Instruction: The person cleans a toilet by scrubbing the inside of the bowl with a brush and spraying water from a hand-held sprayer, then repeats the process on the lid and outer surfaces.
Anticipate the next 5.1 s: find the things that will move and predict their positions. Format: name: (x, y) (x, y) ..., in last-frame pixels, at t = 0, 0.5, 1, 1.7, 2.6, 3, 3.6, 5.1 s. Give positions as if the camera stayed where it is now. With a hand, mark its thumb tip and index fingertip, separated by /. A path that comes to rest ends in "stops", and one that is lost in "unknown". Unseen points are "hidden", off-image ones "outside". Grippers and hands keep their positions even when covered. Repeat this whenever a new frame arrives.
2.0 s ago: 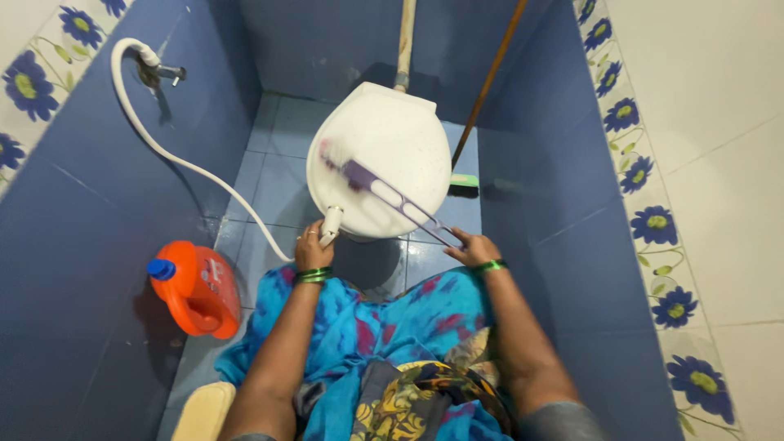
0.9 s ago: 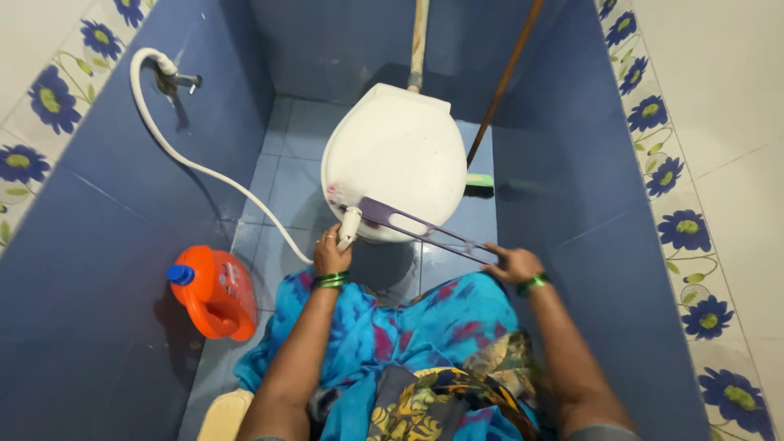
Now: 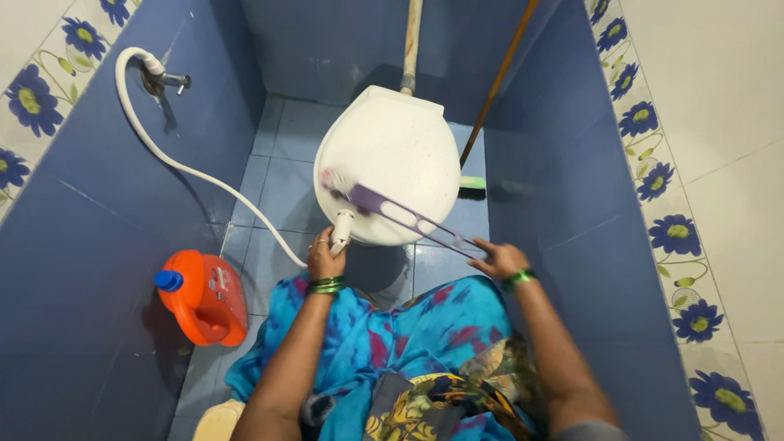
purple long-handled toilet brush: (404, 217) (471, 181) (405, 229) (401, 183) (395, 186) (461, 233) (391, 193) (476, 243)
right hand: (471, 264)/(475, 239) (502, 242)/(520, 225) (478, 271)/(479, 247) (446, 242)/(458, 221) (445, 244)/(456, 222) (522, 282)/(531, 258) (448, 246)/(456, 226) (523, 305)/(536, 282)

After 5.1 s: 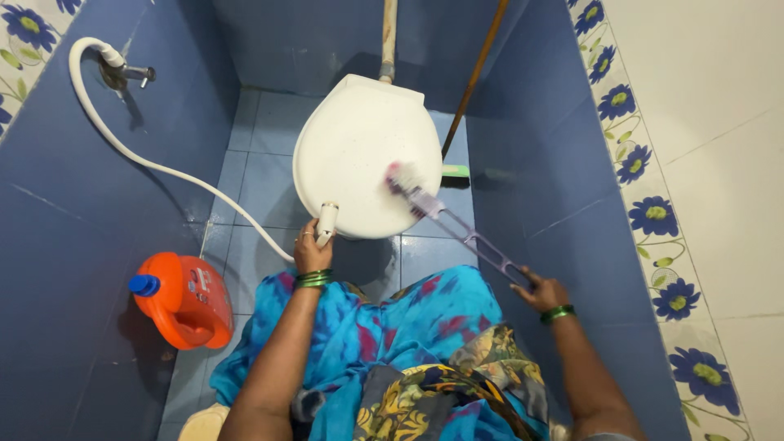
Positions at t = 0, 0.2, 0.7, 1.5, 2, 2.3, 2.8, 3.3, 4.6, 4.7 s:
purple long-handled toilet brush: (459, 228) (448, 213) (373, 210) (353, 189) (425, 154) (355, 208) (441, 176) (427, 262) (428, 283) (438, 272)
right hand: (507, 286)/(519, 263) (500, 267)/(511, 243) (444, 248)/(446, 226) (383, 269)/(401, 242) (423, 227)/(443, 217) (394, 290)/(411, 261) (446, 248)/(465, 233) (479, 339)/(492, 308) (486, 373)/(491, 338) (491, 356)/(501, 326)

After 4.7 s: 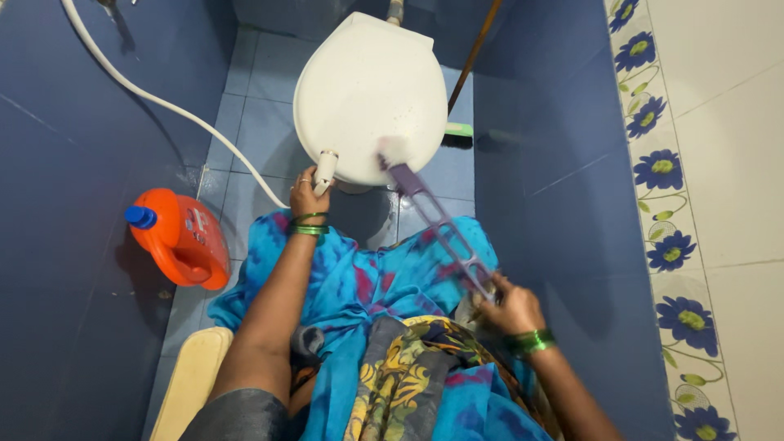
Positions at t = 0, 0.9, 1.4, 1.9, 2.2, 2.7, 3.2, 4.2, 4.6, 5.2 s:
purple long-handled toilet brush: (434, 218) (402, 136) (417, 109) (416, 104) (382, 119) (438, 113) (355, 121) (444, 141) (360, 148) (376, 130)
right hand: (479, 300)/(491, 274) (420, 220)/(435, 203) (414, 190)/(434, 181) (417, 187)/(437, 180) (398, 203)/(417, 188) (418, 190)/(440, 191) (384, 198)/(408, 192) (417, 212)/(437, 223) (393, 225)/(413, 219) (398, 210)/(417, 206)

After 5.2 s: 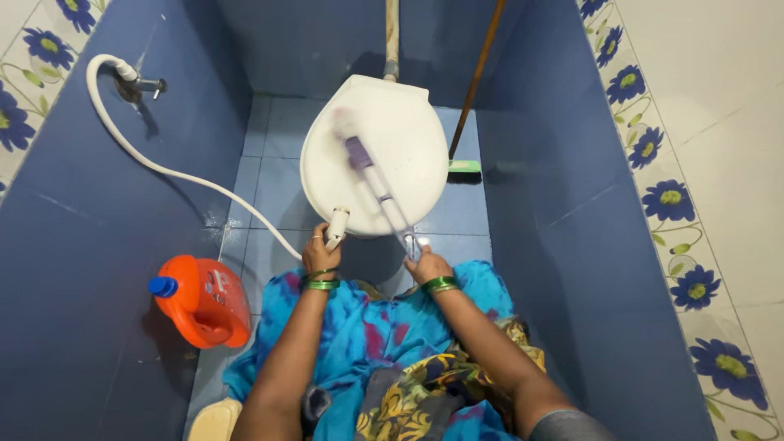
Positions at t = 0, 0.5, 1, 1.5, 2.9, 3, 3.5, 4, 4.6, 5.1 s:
purple long-handled toilet brush: (377, 185) (428, 152) (393, 202) (445, 234) (380, 160) (379, 199) (452, 167) (405, 202) (395, 164) (474, 197)
right hand: (406, 260)/(426, 253) (420, 224)/(442, 227) (458, 253)/(472, 243) (528, 280)/(529, 267) (452, 219)/(450, 212) (466, 234)/(461, 228) (512, 230)/(515, 213) (490, 248)/(486, 234) (460, 229)/(458, 221) (528, 262)/(531, 252)

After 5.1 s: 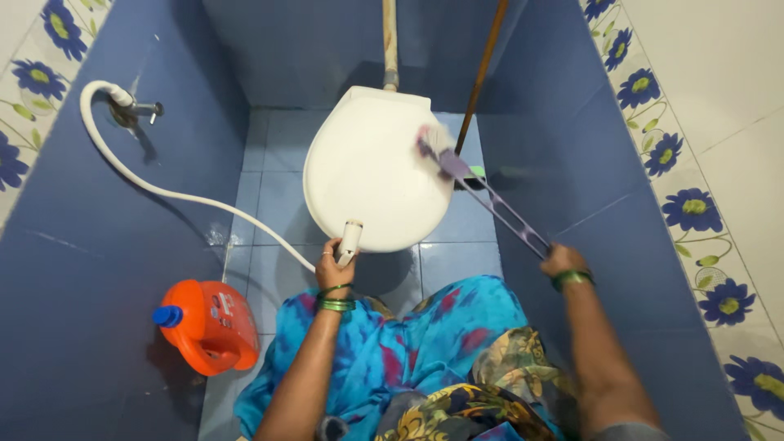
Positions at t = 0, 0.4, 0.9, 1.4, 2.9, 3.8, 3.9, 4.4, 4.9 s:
purple long-handled toilet brush: (484, 196) (384, 187) (483, 201) (391, 209) (441, 153) (445, 161) (417, 162) (488, 206) (403, 189)
white hand-held sprayer with hose: (349, 243) (343, 240) (348, 240) (348, 244) (333, 225) (323, 225) stops
left hand: (357, 250)/(340, 239) (353, 246)/(335, 238) (358, 248)/(340, 239) (357, 249)/(339, 240) (342, 231)/(324, 225) (334, 230)/(315, 225) (333, 231)/(313, 227) stops
right hand: (546, 261)/(548, 250) (464, 237)/(461, 229) (550, 264)/(553, 249) (481, 238)/(478, 229) (482, 229)/(496, 223) (488, 235)/(499, 223) (470, 234)/(479, 224) (558, 276)/(562, 261) (462, 244)/(473, 217)

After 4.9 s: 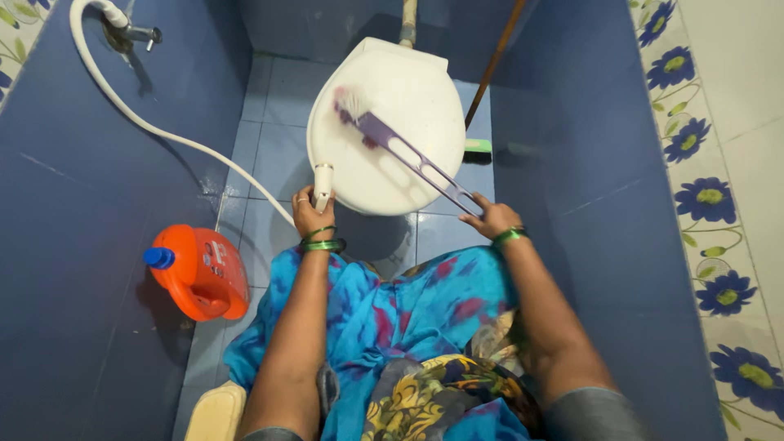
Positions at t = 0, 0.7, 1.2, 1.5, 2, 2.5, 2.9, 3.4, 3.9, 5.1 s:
purple long-handled toilet brush: (408, 156) (438, 111) (478, 197) (470, 122) (424, 194) (450, 127) (420, 197) (448, 112) (433, 191) (485, 162)
right hand: (461, 218)/(474, 193) (464, 189)/(484, 172) (528, 259)/(539, 231) (491, 199)/(513, 181) (494, 244)/(497, 213) (483, 202)/(497, 180) (492, 245)/(494, 216) (477, 186)/(498, 168) (501, 244)/(508, 219) (516, 232)/(533, 213)

